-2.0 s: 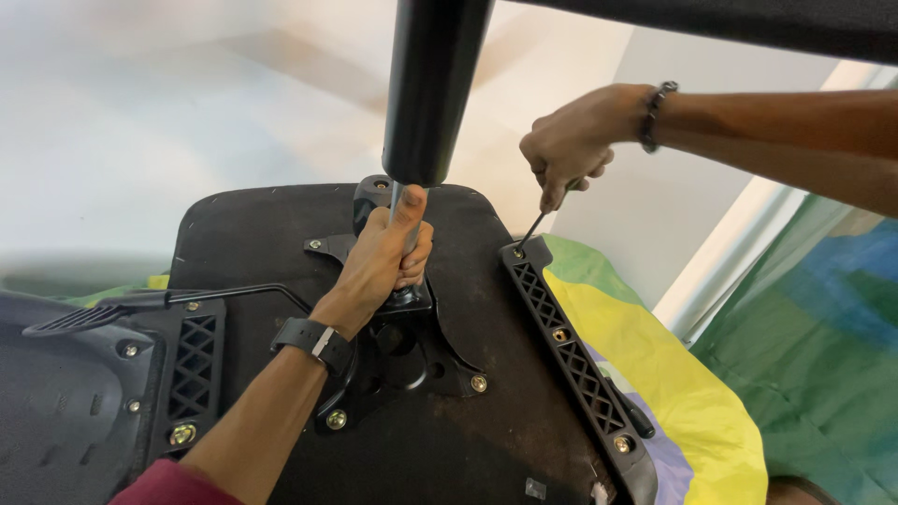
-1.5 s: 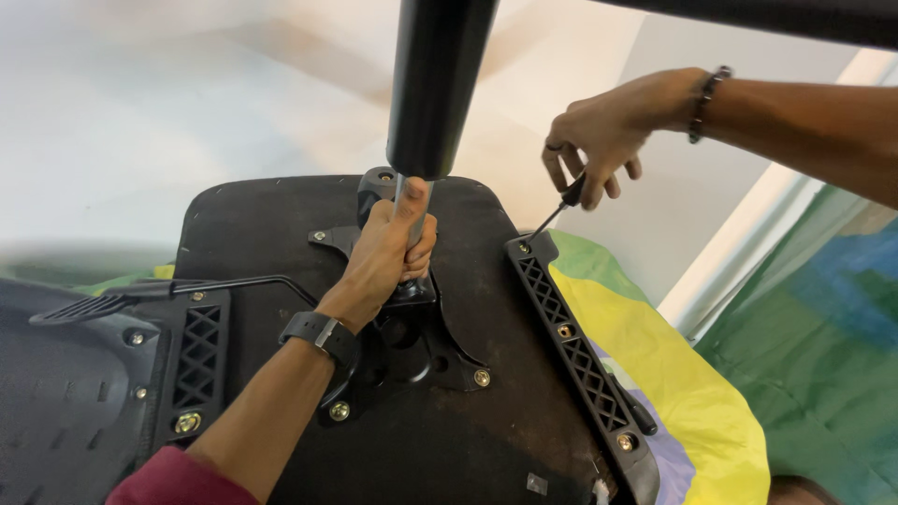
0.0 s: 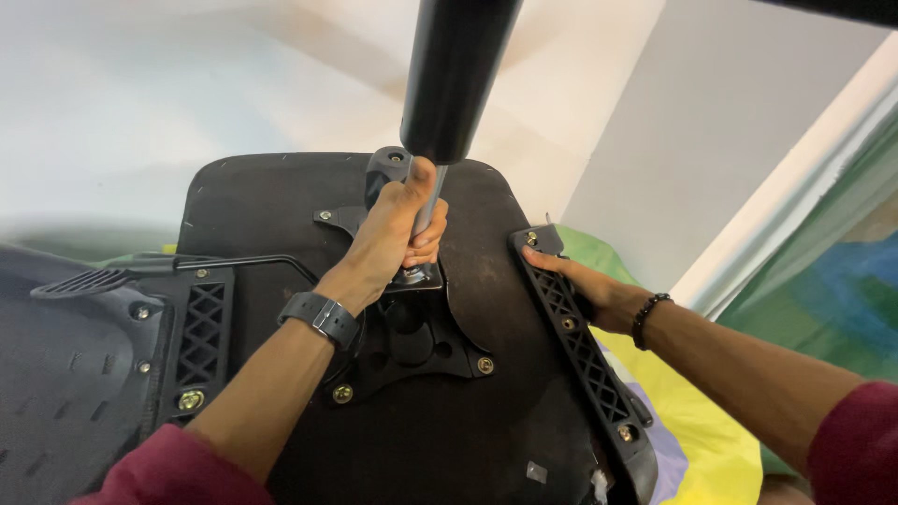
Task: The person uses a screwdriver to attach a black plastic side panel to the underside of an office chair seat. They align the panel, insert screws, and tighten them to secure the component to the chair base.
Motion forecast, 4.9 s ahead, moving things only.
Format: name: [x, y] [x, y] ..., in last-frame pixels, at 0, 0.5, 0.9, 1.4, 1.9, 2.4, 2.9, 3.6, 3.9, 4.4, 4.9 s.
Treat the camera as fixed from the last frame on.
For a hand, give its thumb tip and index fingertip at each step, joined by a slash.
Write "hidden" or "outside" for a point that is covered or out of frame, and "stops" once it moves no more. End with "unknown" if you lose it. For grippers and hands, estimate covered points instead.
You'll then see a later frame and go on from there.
black-handled screwdriver: [556, 241] [624, 209] [612, 170] [591, 176] [584, 173] [583, 165] [594, 172] [593, 174] [598, 175] [588, 168] [592, 169]
right hand: [531, 252]/[530, 274] [651, 217]/[645, 200] [623, 133]/[647, 116] [591, 152]/[617, 128] [599, 133]/[598, 113] [603, 126]/[599, 97] [610, 138]/[609, 95] [626, 143]/[622, 90] [615, 146]/[624, 102] [594, 134]/[600, 91] [611, 138]/[618, 94]

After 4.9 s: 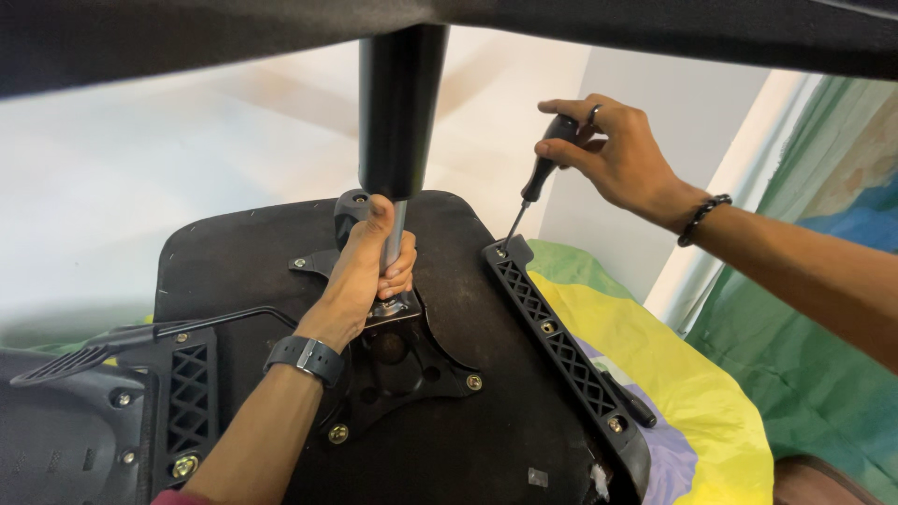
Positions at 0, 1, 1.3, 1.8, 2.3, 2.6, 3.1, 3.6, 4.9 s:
black-handled screwdriver: [536, 181] [682, 432] [661, 412] [668, 420] [613, 393] [609, 388] [688, 428] outside outside
black office chair: [389, 345] [392, 337] [402, 326] [415, 305] [380, 299] [368, 300] [394, 339] [422, 327] [615, 453]
left hand: [369, 206]/[382, 271] [408, 213]/[375, 255] [401, 226]/[377, 257] [399, 211]/[381, 246] [376, 192]/[357, 209] [370, 183]/[349, 188] [331, 224]/[281, 205] [424, 288]/[386, 278] [530, 289]/[525, 186]
right hand: [546, 151]/[547, 110] [592, 370]/[590, 385] [580, 360]/[583, 365] [595, 351]/[578, 355] [549, 328]/[549, 318] [548, 325]/[544, 311] [600, 345]/[585, 336] outside/[673, 470] outside

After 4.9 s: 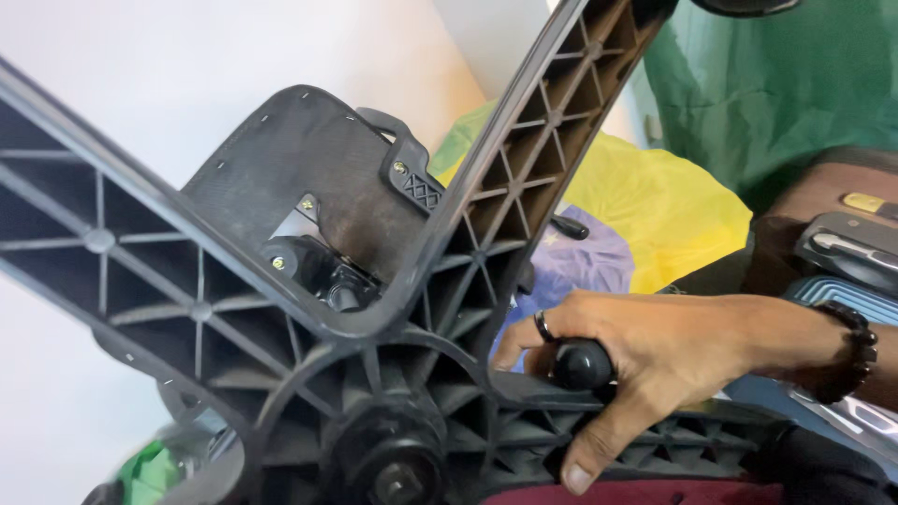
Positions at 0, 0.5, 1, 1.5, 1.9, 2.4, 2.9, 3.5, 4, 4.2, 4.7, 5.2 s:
black-handled screwdriver: [579, 365] [642, 374] [553, 87] [441, 45] [422, 83] [405, 79] [410, 77] [406, 92] [425, 106] [430, 124] [434, 127] [415, 133]
black office chair: [344, 302] [347, 269] [342, 266] [330, 258] [325, 255] [316, 249] [318, 251] [312, 265] [314, 274] stops
left hand: [296, 206]/[270, 120] [376, 122]/[336, 30] [393, 167]/[356, 88] [388, 159]/[373, 117] [387, 152]/[371, 121] [381, 141]/[366, 112] [384, 138]/[371, 118] [379, 141]/[365, 117] [374, 155]/[357, 123] [376, 155]/[354, 123] [374, 153]/[353, 134] [368, 148]/[349, 119]
right hand: [577, 487]/[512, 401] [659, 476]/[588, 404] [521, 87]/[545, 57] [447, 33]/[474, 28] [425, 65]/[452, 57] [408, 88]/[432, 58] [414, 87]/[421, 62] [406, 91]/[420, 72] [426, 105]/[455, 93] [443, 104]/[474, 123] [447, 106]/[468, 137] [418, 145]/[438, 129]

